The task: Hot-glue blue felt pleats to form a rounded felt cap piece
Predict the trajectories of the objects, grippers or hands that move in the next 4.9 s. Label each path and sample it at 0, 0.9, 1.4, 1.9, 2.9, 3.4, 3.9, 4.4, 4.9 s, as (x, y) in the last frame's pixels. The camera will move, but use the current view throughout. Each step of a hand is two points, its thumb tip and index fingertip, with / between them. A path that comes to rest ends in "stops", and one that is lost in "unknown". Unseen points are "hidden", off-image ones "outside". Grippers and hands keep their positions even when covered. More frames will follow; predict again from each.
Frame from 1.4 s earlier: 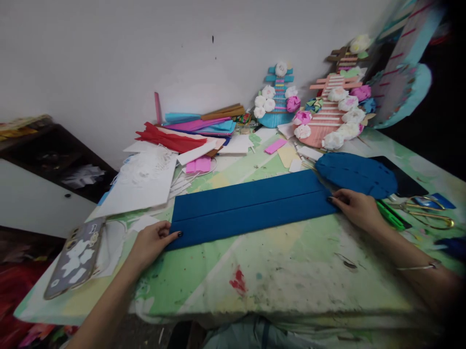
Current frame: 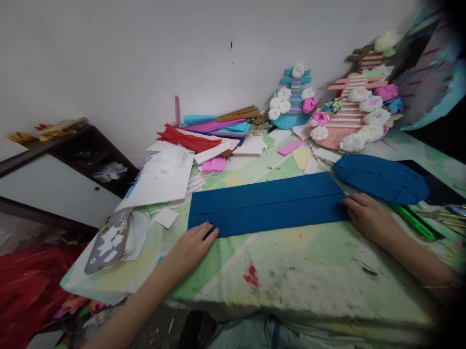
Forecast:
oval blue felt piece with white tab: (379, 179) (379, 179) (379, 179) (379, 179) (417, 196) (392, 263) (412, 282) (396, 281) (400, 286)
left hand: (207, 240)/(218, 231) (233, 261)/(229, 231) (232, 262)/(228, 231) (205, 262)/(201, 235) (214, 258)/(211, 232) (213, 260)/(211, 233) (213, 261)/(210, 233) (212, 260)/(210, 233) (231, 205)/(233, 198)
right hand: (347, 207)/(341, 207) (225, 280)/(229, 237) (286, 250)/(301, 224) (336, 232)/(354, 216) (420, 230)/(433, 198) (390, 303)/(378, 268) (402, 329)/(384, 289) (370, 330)/(344, 288) (350, 193)/(333, 191)

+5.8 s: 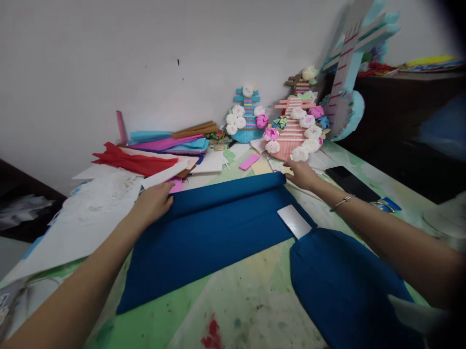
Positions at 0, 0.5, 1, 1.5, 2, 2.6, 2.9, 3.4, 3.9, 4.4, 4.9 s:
long blue felt sheet: (218, 228) (217, 224) (217, 223) (215, 220) (214, 221) (203, 224) stops
oval blue felt piece with white tab: (352, 291) (352, 291) (352, 291) (352, 291) (352, 300) (344, 292) (337, 288) (337, 286) (338, 286) (340, 293) (333, 285)
left hand: (174, 194)/(175, 188) (223, 240)/(216, 234) (222, 232)/(215, 234) (214, 227)/(208, 225) (214, 259)/(225, 241) (227, 277)/(235, 245) unknown
right hand: (288, 174)/(283, 169) (304, 212)/(296, 208) (297, 206)/(296, 203) (293, 202)/(292, 197) (296, 223)/(306, 218) (293, 224)/(303, 218) (289, 222)/(298, 215) (287, 223)/(294, 220) (300, 222)/(306, 223) (305, 226)/(309, 222) (357, 348)/(331, 279)

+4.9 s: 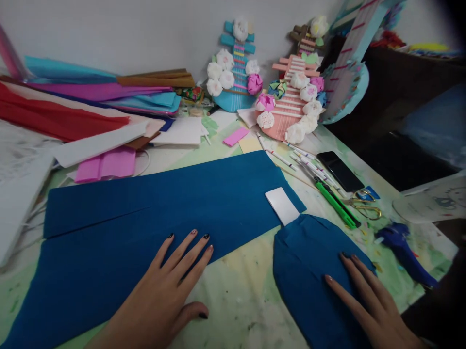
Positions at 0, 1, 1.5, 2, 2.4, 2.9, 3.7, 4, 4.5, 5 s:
long blue felt sheet: (171, 225) (171, 225) (171, 225) (171, 225) (171, 225) (171, 225) (171, 225) (171, 225) (184, 230) (190, 225)
oval blue felt piece with white tab: (324, 279) (324, 279) (324, 279) (324, 279) (324, 279) (324, 279) (383, 232) (358, 192) (352, 194) (352, 194)
left hand: (213, 302)/(221, 251) (212, 300)/(222, 252) (212, 300)/(221, 252) (212, 301)/(223, 253) (212, 302)/(222, 254) (212, 302)/(221, 254) (202, 287)/(216, 249) (158, 251)/(160, 217) (108, 270)/(91, 251) (73, 264)/(58, 268)
right hand: (340, 337)/(330, 280) (346, 334)/(323, 279) (362, 327)/(322, 279) unknown

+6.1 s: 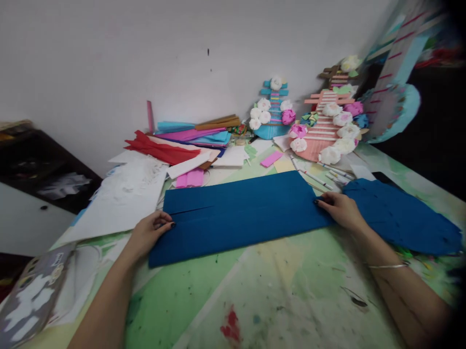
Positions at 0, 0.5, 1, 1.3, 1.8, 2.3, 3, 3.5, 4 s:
long blue felt sheet: (242, 216) (241, 213) (239, 215) (240, 214) (246, 216) (246, 217) (244, 220) (241, 224) (245, 229)
left hand: (176, 224)/(171, 222) (172, 227)/(169, 222) (171, 229)/(170, 223) (168, 230)/(167, 225) (168, 233)/(175, 232) (171, 245)/(194, 233) (209, 267)/(204, 239) (202, 280)/(192, 248) (230, 263)/(232, 236)
right hand: (316, 201)/(320, 204) (315, 202)/(319, 204) (314, 200)/(318, 203) (314, 200)/(319, 201) (313, 199)/(318, 202) (315, 200)/(310, 201) (206, 304)/(208, 253) (299, 251)/(302, 222) (285, 248)/(283, 222)

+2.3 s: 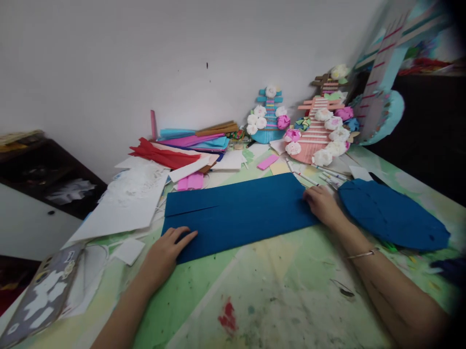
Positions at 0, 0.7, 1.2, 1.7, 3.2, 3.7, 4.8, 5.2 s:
left hand: (173, 243)/(195, 232) (208, 263)/(204, 236) (202, 275)/(193, 246) (228, 258)/(229, 234) (182, 281)/(171, 252) (238, 273)/(238, 244) (244, 279)/(240, 247) (240, 276)/(239, 246)
right hand: (309, 200)/(304, 201) (205, 295)/(207, 249) (293, 248)/(296, 221) (280, 245)/(278, 220) (312, 243)/(311, 223) (234, 285)/(235, 247) (249, 280)/(242, 250) (245, 279)/(242, 246)

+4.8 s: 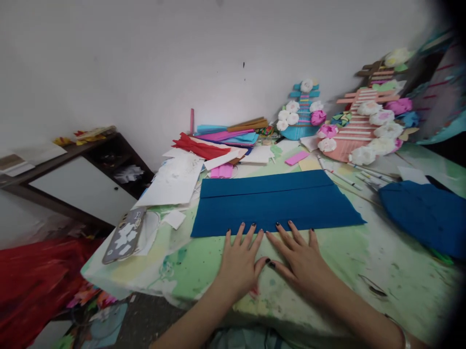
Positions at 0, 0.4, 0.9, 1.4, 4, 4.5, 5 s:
long blue felt sheet: (271, 203) (269, 204) (267, 203) (262, 206) (254, 207) (248, 206) (252, 204)
oval blue felt piece with white tab: (433, 219) (433, 219) (433, 219) (433, 219) (312, 152) (278, 154) (278, 154)
left hand: (266, 257)/(264, 231) (263, 255)/(264, 230) (256, 257)/(253, 231) (229, 257)/(222, 234) unknown
right hand: (271, 260)/(265, 234) (268, 259)/(266, 230) (292, 252)/(286, 228) (330, 246)/(323, 226) (314, 165)/(316, 168) (332, 171)/(331, 171) (320, 221)/(304, 218)

